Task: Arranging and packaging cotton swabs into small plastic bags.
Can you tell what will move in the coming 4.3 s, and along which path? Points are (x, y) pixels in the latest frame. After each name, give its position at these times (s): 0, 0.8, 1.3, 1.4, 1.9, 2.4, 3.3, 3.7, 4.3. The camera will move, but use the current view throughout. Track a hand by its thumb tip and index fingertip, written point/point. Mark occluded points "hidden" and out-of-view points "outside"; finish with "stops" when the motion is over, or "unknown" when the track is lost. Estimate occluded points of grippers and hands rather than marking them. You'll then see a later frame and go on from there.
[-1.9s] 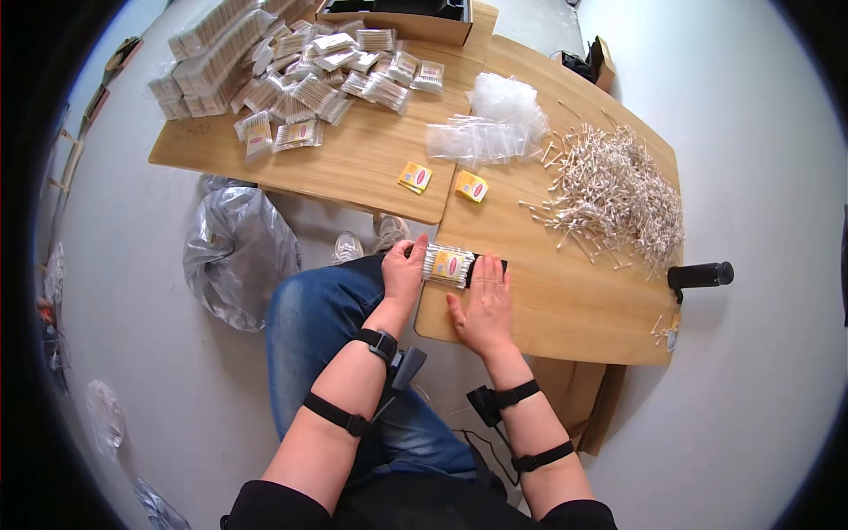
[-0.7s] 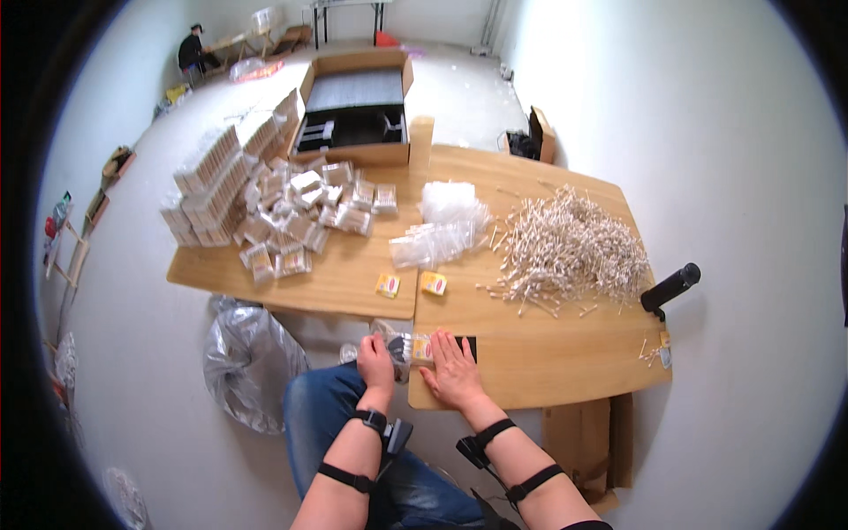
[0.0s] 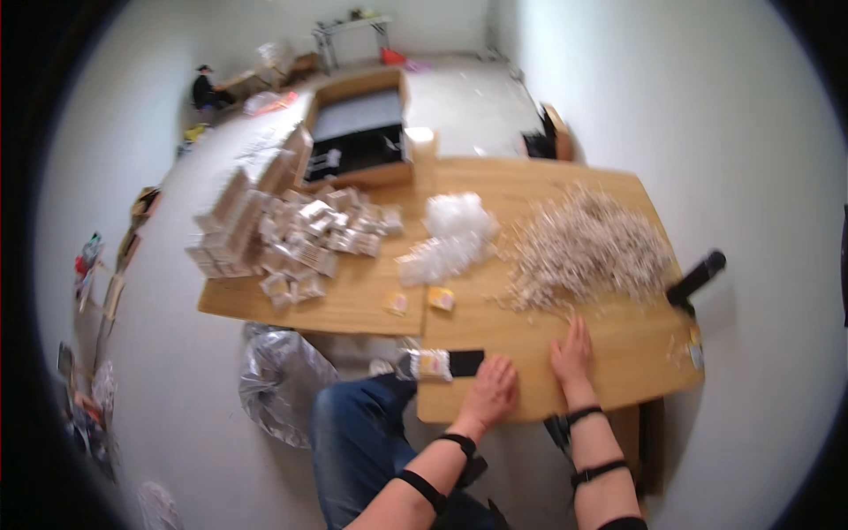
bunch of wooden cotton swabs: hidden (512, 348) (518, 357) (518, 358) (520, 368) (524, 371) (526, 374) (523, 378) (520, 378)
left hand: (516, 389)/(515, 368) (510, 386)/(510, 358) (509, 382)/(509, 358) (510, 381)/(509, 358) (510, 379)/(507, 357) (508, 378)/(507, 368) (510, 379)/(506, 365) (509, 380)/(508, 369) (500, 380)/(505, 367)
right hand: (554, 341)/(574, 316) (531, 358)/(531, 347) (535, 367)/(537, 355) (531, 367)/(532, 359) (537, 374)/(537, 373) (542, 375)/(542, 370) (533, 380)/(538, 367) (538, 384)/(536, 382) (535, 382)/(531, 378)

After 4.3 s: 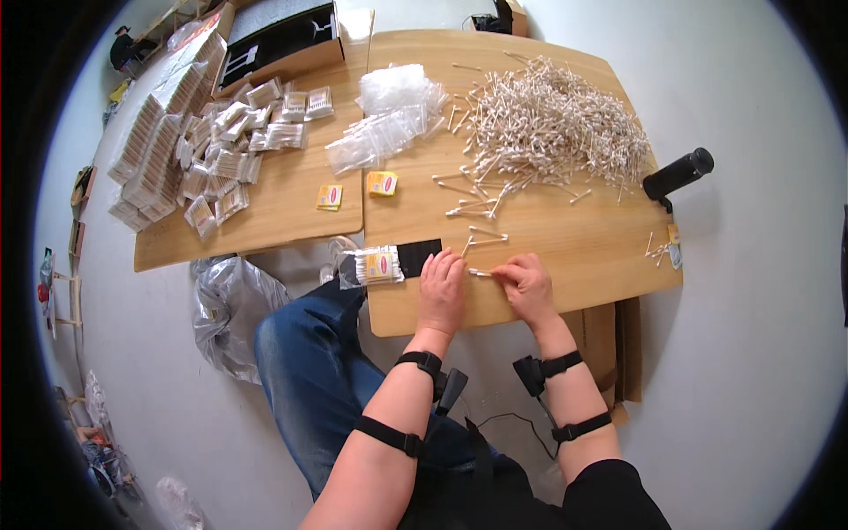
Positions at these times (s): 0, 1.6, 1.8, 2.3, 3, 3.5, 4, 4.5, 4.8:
left hand: (459, 276)/(463, 261) (464, 282)/(471, 263) (465, 276)/(466, 256) (465, 275)/(458, 247) (474, 284)/(465, 251) (473, 282)/(464, 246) unknown
right hand: (500, 276)/(496, 272) (499, 251)/(499, 251) (485, 256)/(483, 252) (481, 240)/(486, 237) (489, 215)/(493, 203) (490, 242)/(496, 240) (500, 236)/(500, 234) (486, 255)/(486, 252) (502, 245)/(511, 238)

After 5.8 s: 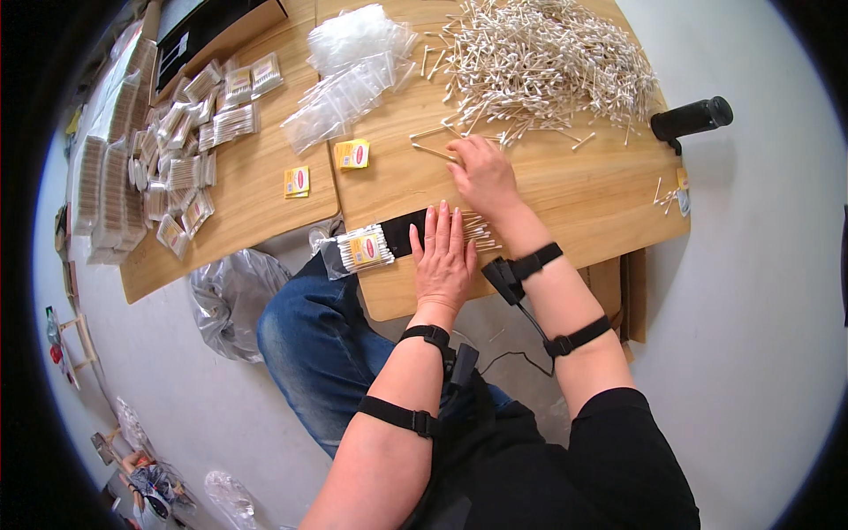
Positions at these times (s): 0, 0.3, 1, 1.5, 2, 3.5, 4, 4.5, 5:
right hand: (454, 161)/(454, 153) (478, 175)/(476, 176) (492, 248)/(495, 208) (480, 247)/(479, 206) (477, 244)/(479, 201) (477, 239)/(469, 202) (470, 238)/(465, 199) (485, 255)/(492, 211) (475, 253)/(474, 214)

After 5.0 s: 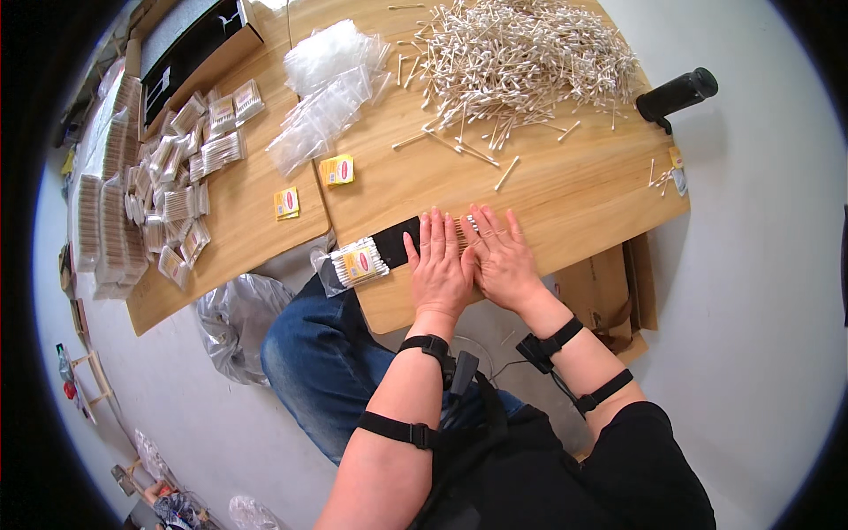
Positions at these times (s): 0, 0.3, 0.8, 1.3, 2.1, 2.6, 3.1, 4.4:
right hand: (470, 258)/(465, 218) (471, 251)/(467, 209) (467, 250)/(459, 210) (467, 242)/(457, 203) (500, 231)/(487, 230) (497, 230)/(486, 230) (491, 230)/(482, 228) (486, 228)/(475, 214)

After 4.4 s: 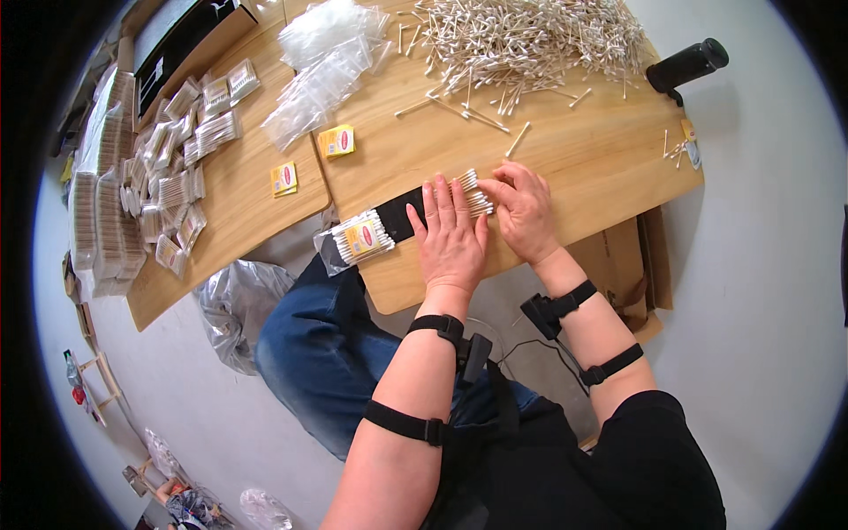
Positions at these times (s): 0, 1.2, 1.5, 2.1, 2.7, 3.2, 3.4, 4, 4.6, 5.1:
bunch of wooden cotton swabs: (469, 196) (470, 198) (472, 203) (480, 195) (461, 190) (474, 187) (464, 171) (441, 201) (403, 211) (398, 213)
left hand: (482, 217)/(452, 180) (482, 215)/(453, 181) (482, 219)/(455, 185) (483, 209)/(462, 177) (449, 209)/(432, 180) (327, 233)/(309, 222) (301, 228)/(293, 220) (340, 211)/(329, 219) (347, 207)/(341, 214) (335, 208)/(344, 222)
right hand: (497, 198)/(484, 183) (493, 192)/(483, 174) (495, 177)/(483, 163) (487, 210)/(480, 172) (479, 195)/(476, 160) (489, 201)/(484, 166) (480, 188)/(471, 155) (462, 214)/(453, 175) (418, 225)/(403, 186) (415, 234)/(412, 178)

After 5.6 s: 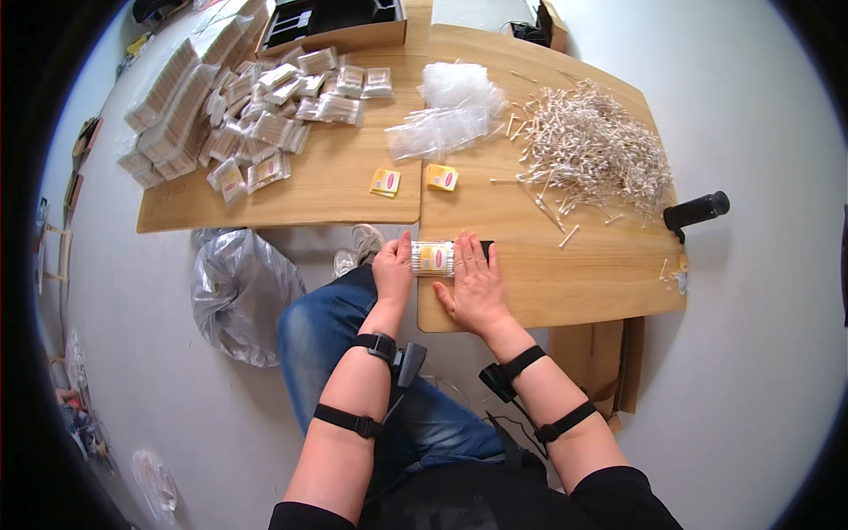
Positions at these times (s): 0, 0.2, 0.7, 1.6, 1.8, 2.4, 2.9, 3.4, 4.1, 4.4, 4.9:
small bunch of wooden cotton swabs: hidden hidden (543, 215) (528, 215) (519, 229) (510, 253) (510, 264) (512, 264) stops
left hand: (405, 233)/(406, 253) (400, 232)/(400, 249) (480, 277)/(483, 257) (501, 289)/(500, 258) (501, 291)/(500, 256) (502, 289)/(499, 248) (506, 293)/(504, 254) (506, 294)/(503, 257) (506, 289)/(504, 250) (505, 290)/(503, 254) (506, 291)/(504, 257)
right hand: (434, 285)/(458, 241) (435, 281)/(460, 239) (543, 256)/(566, 246) (535, 226)/(540, 221) (531, 238)/(534, 233) (529, 253)/(527, 249) (504, 206)/(518, 189) (502, 216)/(508, 209) (523, 250)/(526, 246) (535, 205)/(546, 190) (531, 218)/(535, 216)

